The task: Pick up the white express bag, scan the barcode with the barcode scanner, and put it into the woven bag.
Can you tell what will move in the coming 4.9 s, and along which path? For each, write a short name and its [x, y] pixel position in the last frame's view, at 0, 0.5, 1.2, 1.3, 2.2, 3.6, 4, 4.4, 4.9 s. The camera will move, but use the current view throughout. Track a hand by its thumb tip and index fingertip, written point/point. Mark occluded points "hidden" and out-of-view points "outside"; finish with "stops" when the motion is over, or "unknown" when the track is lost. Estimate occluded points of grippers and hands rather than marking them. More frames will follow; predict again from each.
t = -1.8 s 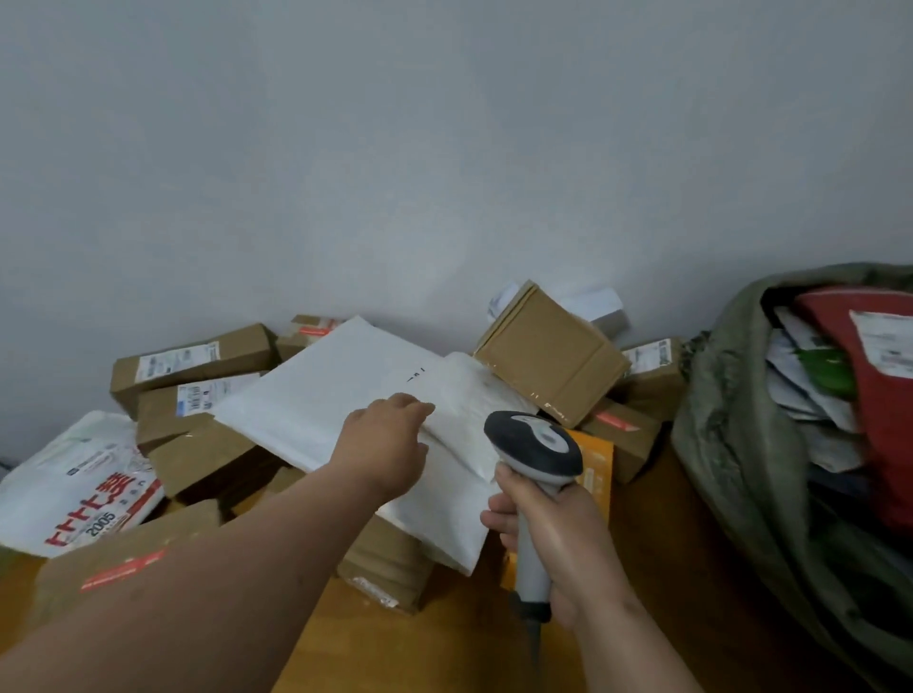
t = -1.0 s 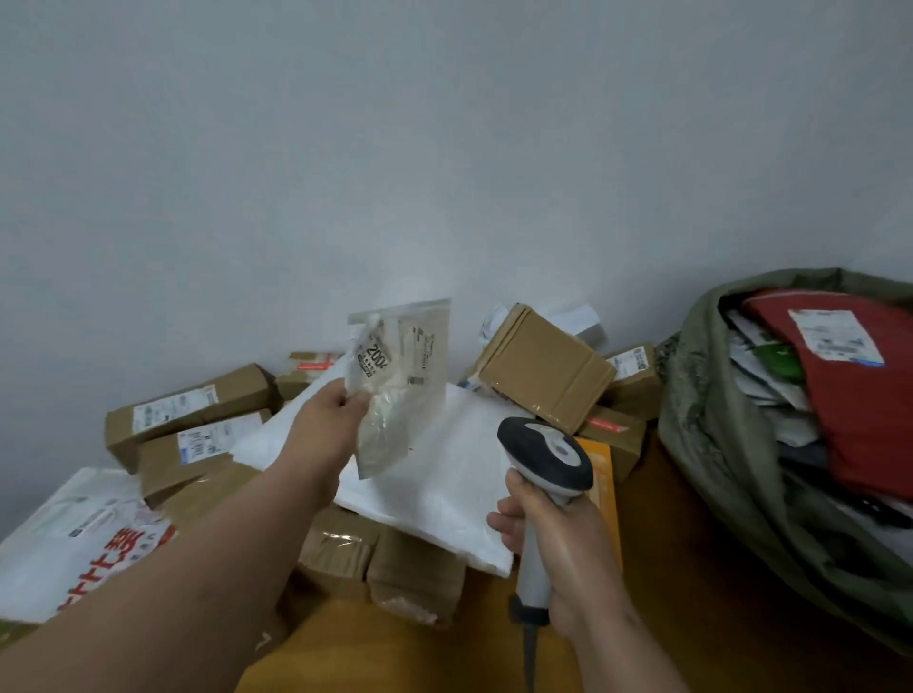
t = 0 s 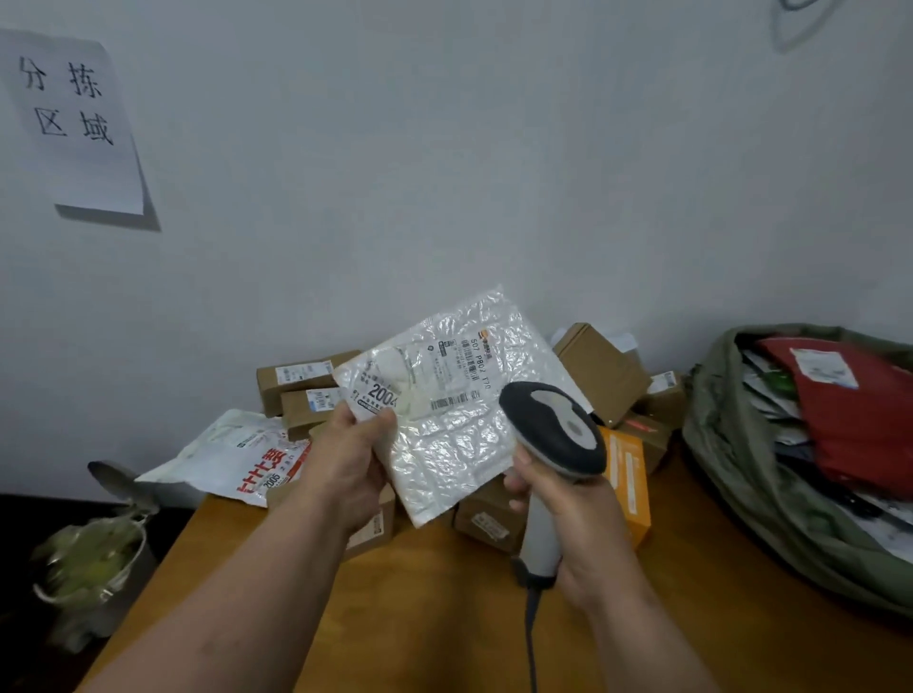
gray barcode scanner: [548, 474] [589, 496] [591, 485] [585, 480] [588, 452] [894, 523] outside outside [876, 493]
small white bubble mailer: [445, 403] [466, 389] [441, 343] [456, 346] [469, 355] [774, 411] [907, 473] outside outside
left hand: [399, 418]/[395, 392] [406, 403]/[402, 374] [417, 403]/[406, 380] [429, 411]/[420, 387] [440, 421]/[437, 407] [740, 404]/[740, 389] [878, 456]/[886, 447] [889, 492]/[883, 500] [721, 417]/[730, 431]
right hand: [511, 456]/[512, 442] [551, 480]/[543, 481] [558, 448]/[541, 467] [553, 440]/[536, 460] [558, 409]/[542, 433] [862, 477]/[848, 493] outside outside [840, 461]/[835, 475]

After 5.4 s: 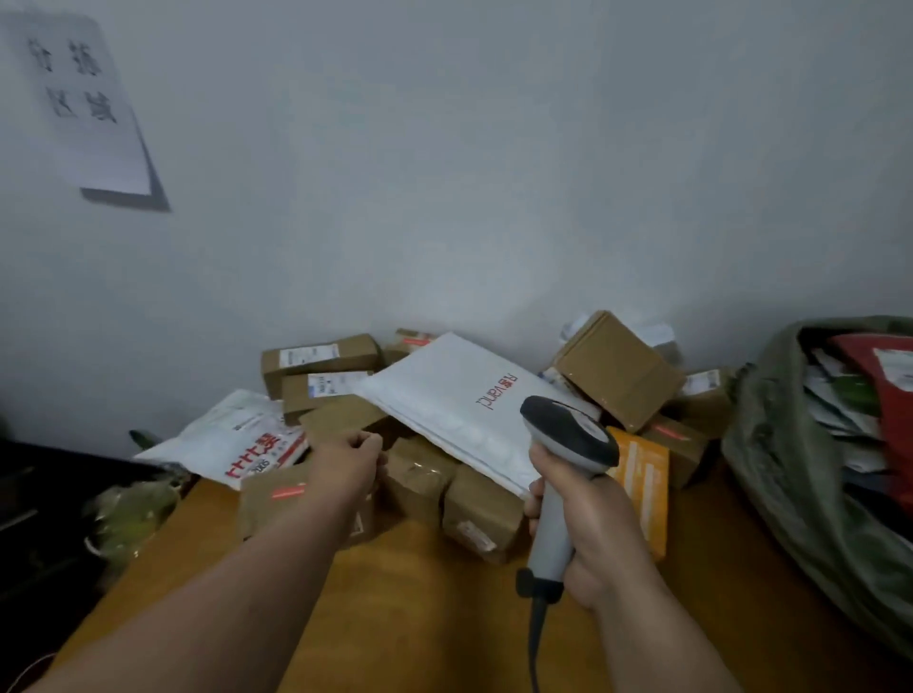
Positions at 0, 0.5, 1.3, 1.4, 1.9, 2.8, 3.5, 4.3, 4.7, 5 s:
gray barcode scanner: [562, 483] [365, 447] [261, 430] [262, 432] [230, 436] [272, 480] [291, 483] [305, 496] [314, 495] [335, 490]
white express bag with red print: [231, 440] [231, 440] [223, 429] [223, 428] [131, 402] [258, 394] [279, 402] [278, 410] [293, 419] [313, 416]
left hand: [374, 437]/[384, 444] [217, 467]/[226, 476] [217, 430]/[210, 455] [217, 428]/[212, 451] [120, 422]/[109, 419] [222, 391]/[231, 380] [248, 392]/[259, 381] [252, 399]/[258, 389] [269, 405]/[282, 394] [293, 404]/[306, 391]
right hand: [521, 450]/[522, 470] [326, 426]/[335, 444] [242, 419]/[248, 424] [243, 421]/[249, 427] [200, 417]/[215, 436] [230, 448]/[233, 467] [253, 446]/[258, 465] [265, 455]/[273, 462] [273, 452]/[286, 461] [295, 450]/[312, 455]

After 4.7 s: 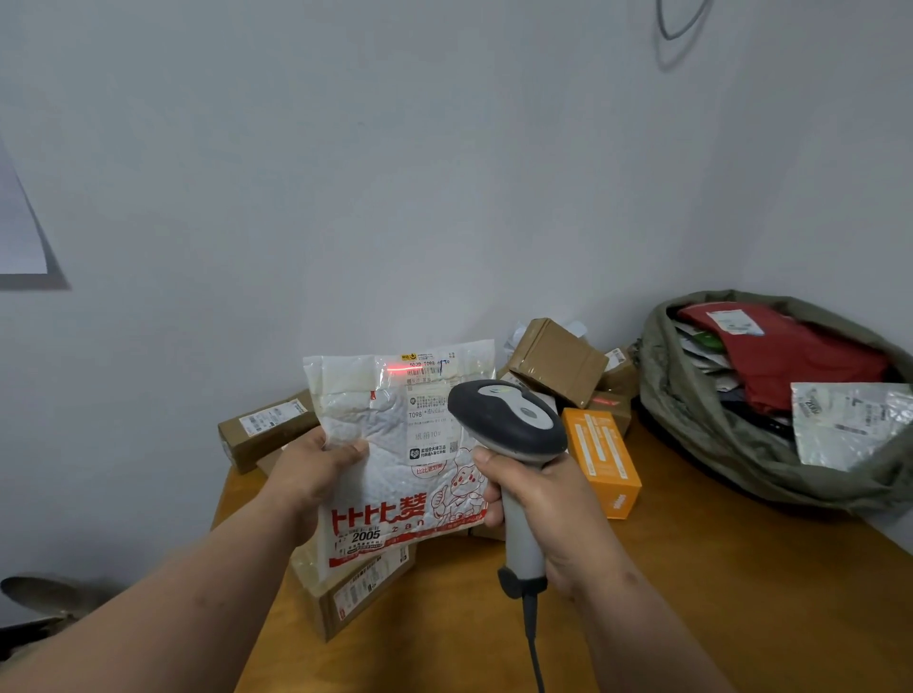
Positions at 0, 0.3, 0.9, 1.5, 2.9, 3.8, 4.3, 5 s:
gray barcode scanner: [515, 472] [518, 468] [663, 462] [886, 457] outside outside [764, 405] [636, 360]
white express bag with red print: [404, 446] [414, 442] [527, 437] [734, 381] [817, 399] [805, 386] stops
left hand: [365, 444]/[364, 433] [380, 439]/[379, 427] [514, 425]/[508, 416] [725, 368]/[720, 353] [868, 428]/[841, 423] [807, 381]/[810, 385] [624, 399]/[628, 405] [524, 374]/[516, 380]
right hand: [471, 452]/[472, 460] [478, 449]/[479, 453] [629, 439]/[626, 447] [851, 431]/[847, 439] outside [903, 360]/[903, 360] [735, 386]/[733, 393] [612, 345]/[614, 354]

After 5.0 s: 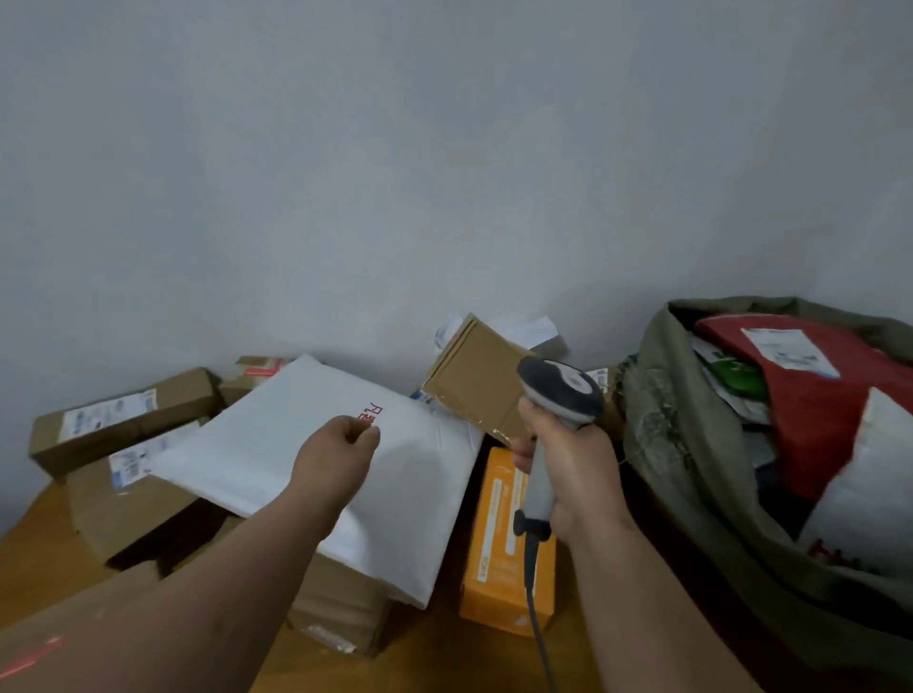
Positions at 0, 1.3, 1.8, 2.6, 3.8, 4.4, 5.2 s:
gray barcode scanner: [552, 433] [462, 387] [535, 395] [586, 408] [560, 532] [577, 502] outside
white express bag with blue-marked label: [525, 336] [525, 336] [504, 352] [509, 345] [474, 474] [490, 486] [429, 465]
large brown cardboard box: [478, 376] [363, 366] [368, 347] stops
left hand: [372, 425]/[370, 427] [335, 337]/[288, 307] [492, 373]/[498, 356] [486, 339]/[498, 321] [474, 398]/[462, 368] [489, 447]/[462, 447] [395, 452]/[379, 446]
right hand: [514, 401]/[520, 414] [435, 366]/[446, 359] [512, 373]/[523, 375] [563, 388]/[566, 386] [525, 493]/[547, 493] [545, 467]/[545, 472] [515, 655]/[521, 651]

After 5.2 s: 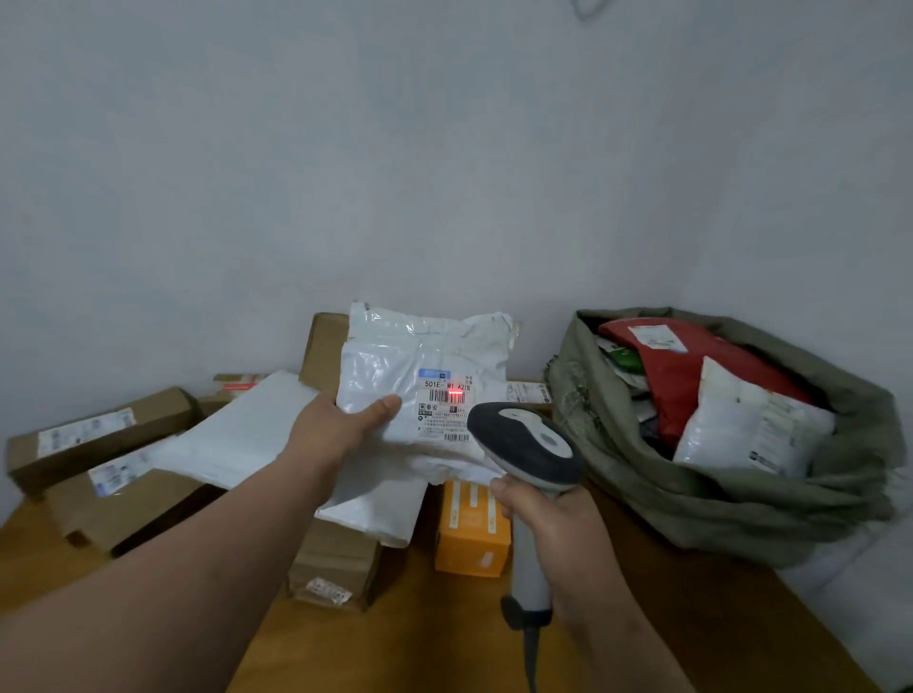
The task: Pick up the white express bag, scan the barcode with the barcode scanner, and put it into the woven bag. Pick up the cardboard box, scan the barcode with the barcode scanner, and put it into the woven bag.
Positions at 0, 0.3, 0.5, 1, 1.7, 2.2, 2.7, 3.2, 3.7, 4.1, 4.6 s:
gray barcode scanner: [528, 496] [550, 542] [590, 553] [774, 558] outside [899, 496] outside [658, 496] [416, 462] [405, 403] [400, 363]
white express bag with blue-marked label: [421, 400] [431, 409] [457, 409] [577, 404] [762, 407] [782, 440] [769, 487] [777, 469] stops
large brown cardboard box: [325, 350] [325, 350] [325, 350] [325, 350] [325, 350] [325, 350] [325, 350] [325, 350] [325, 350] [325, 350] [356, 362]
left hand: [395, 395]/[381, 398] [403, 403]/[389, 408] [433, 405]/[412, 413] [571, 405]/[530, 407] [769, 417]/[720, 392] [794, 454]/[768, 384] [788, 467]/[755, 443] [502, 449]/[490, 451] [252, 467]/[246, 475] [249, 408]/[241, 409] [315, 309]/[299, 313]
right hand: [488, 484]/[491, 479] [497, 513]/[514, 526] [532, 523]/[552, 533] [723, 538]/[725, 536] [874, 496]/[881, 491] [861, 466]/[859, 469] [892, 458]/[899, 454] [618, 473]/[617, 473] [380, 446]/[389, 448] [379, 382]/[390, 391] [380, 348]/[388, 345]

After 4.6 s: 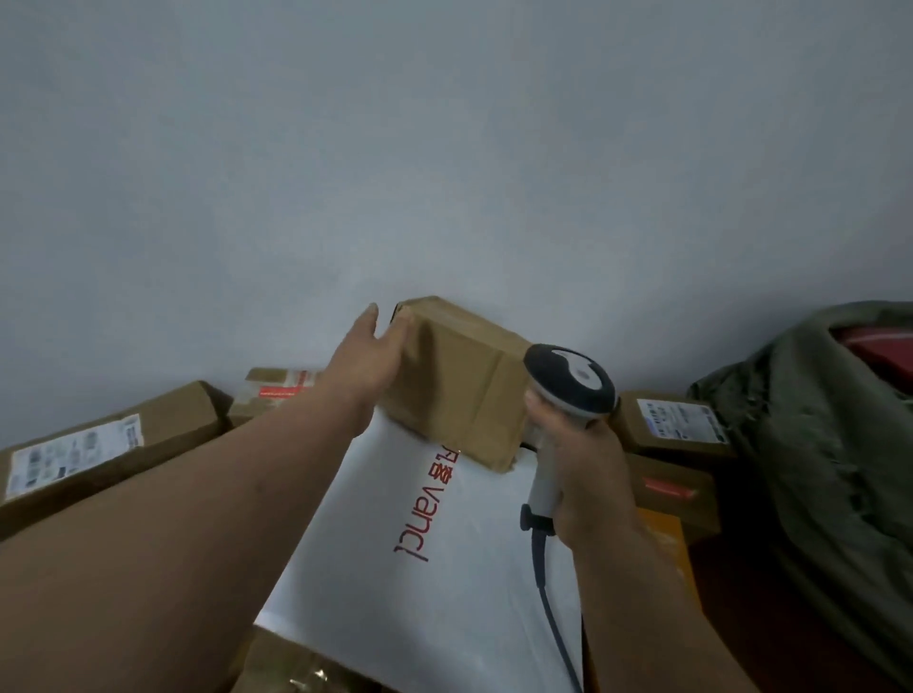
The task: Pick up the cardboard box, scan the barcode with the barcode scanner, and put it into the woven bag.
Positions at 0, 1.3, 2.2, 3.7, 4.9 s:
large brown cardboard box: [456, 380] [451, 629] [322, 670] [388, 692] [723, 581]
left hand: [404, 303]/[373, 300] outside unknown

